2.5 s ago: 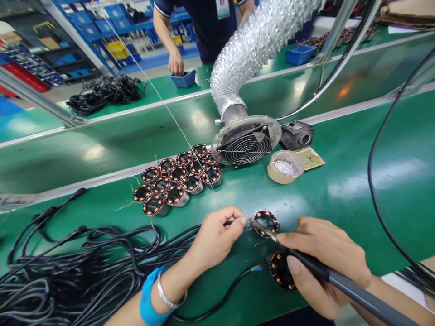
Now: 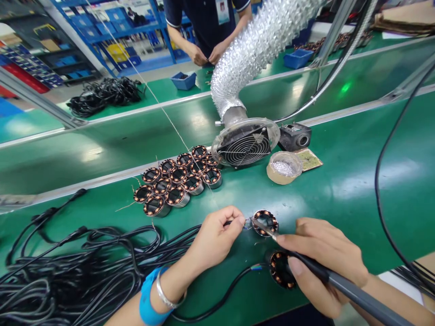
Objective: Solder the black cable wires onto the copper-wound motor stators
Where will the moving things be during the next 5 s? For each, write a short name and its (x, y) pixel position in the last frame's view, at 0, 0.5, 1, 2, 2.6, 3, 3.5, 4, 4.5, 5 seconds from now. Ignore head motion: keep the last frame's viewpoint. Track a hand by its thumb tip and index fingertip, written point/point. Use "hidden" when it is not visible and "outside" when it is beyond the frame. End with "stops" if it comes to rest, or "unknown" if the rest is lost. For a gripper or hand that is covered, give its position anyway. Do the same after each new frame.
soldering iron: (326, 275) (328, 271) (326, 267) (280, 238) (286, 241) (290, 241) (280, 230) (299, 232) (339, 228) (339, 242)
left hand: (245, 217)/(242, 229) (245, 217)/(242, 229) (245, 216)/(242, 228) (247, 219)/(241, 233) (253, 221)/(243, 232) (256, 224)/(245, 235) (250, 220)/(239, 229) stops
right hand: (297, 255)/(278, 246) (300, 252)/(283, 242) (300, 251)/(285, 240) (259, 224)/(250, 226) (260, 227)/(254, 228) (262, 229)/(260, 229) (264, 224)/(257, 214) (277, 222)/(270, 214) (305, 224)/(295, 219) (304, 237)/(291, 231)

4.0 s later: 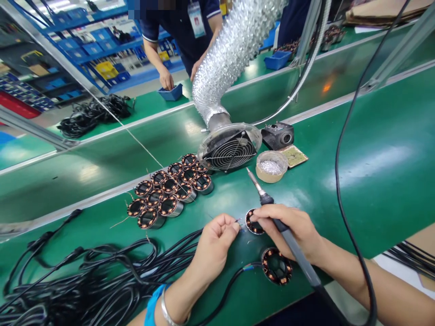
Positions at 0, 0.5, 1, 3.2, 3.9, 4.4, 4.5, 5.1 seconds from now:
soldering iron: (283, 228) (317, 221) (316, 234) (267, 241) (277, 239) (278, 230) (277, 236) (302, 236)
black power cable: (163, 264) (163, 263) (164, 263) (191, 245) (163, 266) (166, 262) stops
left hand: (243, 221)/(234, 232) (243, 222)/(234, 233) (242, 223)/(235, 234) (248, 231)/(241, 240) (247, 226)/(240, 238) stops
right hand: (264, 221)/(254, 215) (288, 220)/(278, 216) (286, 232)/(273, 228) (255, 230)/(243, 231) (255, 230)/(249, 230) (260, 222)/(253, 221) (260, 223)/(251, 225) (277, 224)/(265, 211)

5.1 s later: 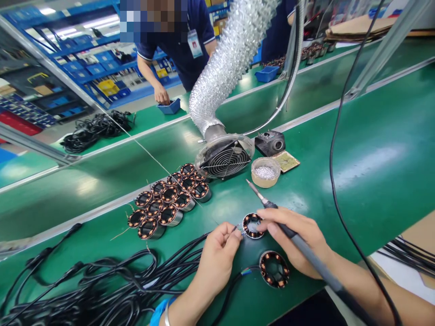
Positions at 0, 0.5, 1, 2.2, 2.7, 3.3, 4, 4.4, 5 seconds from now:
soldering iron: (294, 236) (272, 232) (269, 248) (314, 230) (315, 264) (314, 258) (322, 224) (304, 223) (273, 237)
right hand: (271, 226)/(259, 214) (253, 228)/(243, 219) (253, 236)/(239, 230) (288, 231)/(277, 226) (287, 254)/(272, 245) (288, 252)/(274, 245) (294, 210)/(289, 196) (284, 209)/(275, 205) (259, 232)/(250, 233)

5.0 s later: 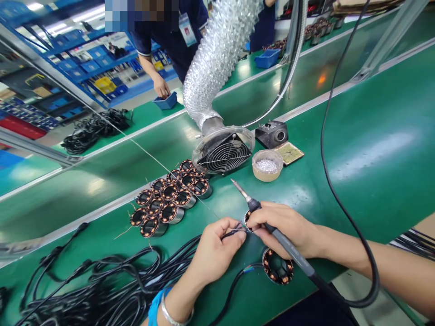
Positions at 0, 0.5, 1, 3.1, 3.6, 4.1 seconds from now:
soldering iron: (276, 234) (279, 234) (272, 224) hidden hidden hidden
black power cable: (169, 266) (170, 265) (160, 273) outside hidden outside
black power cable: (224, 310) (224, 310) (224, 310) outside outside outside
left hand: (248, 231)/(244, 237) (243, 225)/(239, 232) (239, 224)/(239, 233) (92, 276)/(93, 262) outside outside
right hand: (261, 229)/(252, 231) (260, 228)/(253, 227) (255, 228)/(245, 214) unknown

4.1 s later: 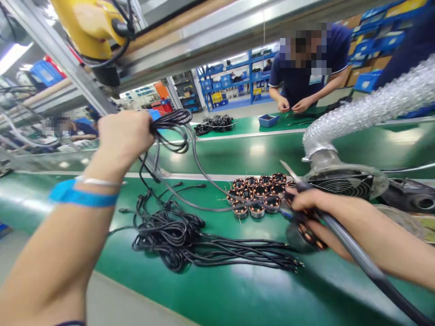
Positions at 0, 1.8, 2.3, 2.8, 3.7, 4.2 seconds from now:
soldering iron: hidden (352, 252) (352, 261) (352, 269) (383, 290) (381, 291)
black power cable: (171, 127) (199, 154) stops
black power cable: (170, 141) (197, 158) stops
copper-wound motor stator: hidden hidden hidden (334, 271) (359, 284) (358, 285)

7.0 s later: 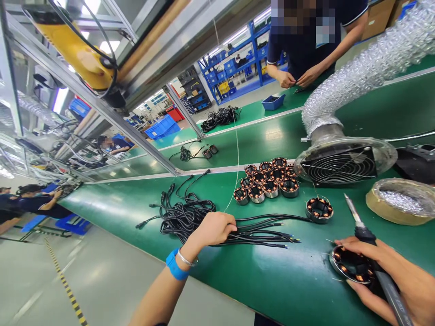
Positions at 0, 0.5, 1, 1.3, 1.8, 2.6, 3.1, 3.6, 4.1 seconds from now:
soldering iron: hidden hidden hidden (379, 270) (379, 274) (377, 264) (392, 263) (407, 262) (409, 269)
black power cable: (235, 235) (239, 238) (233, 239) (194, 201) (229, 252) (255, 258) (225, 245) (227, 241) (250, 238)
left hand: (230, 223)/(229, 227) (238, 231)/(236, 235) (233, 236)/(231, 237) (192, 206)/(195, 209) (239, 233)/(241, 236) (256, 235)/(259, 238) (217, 238)/(220, 240) (226, 237)/(225, 241) (313, 249)/(309, 255)

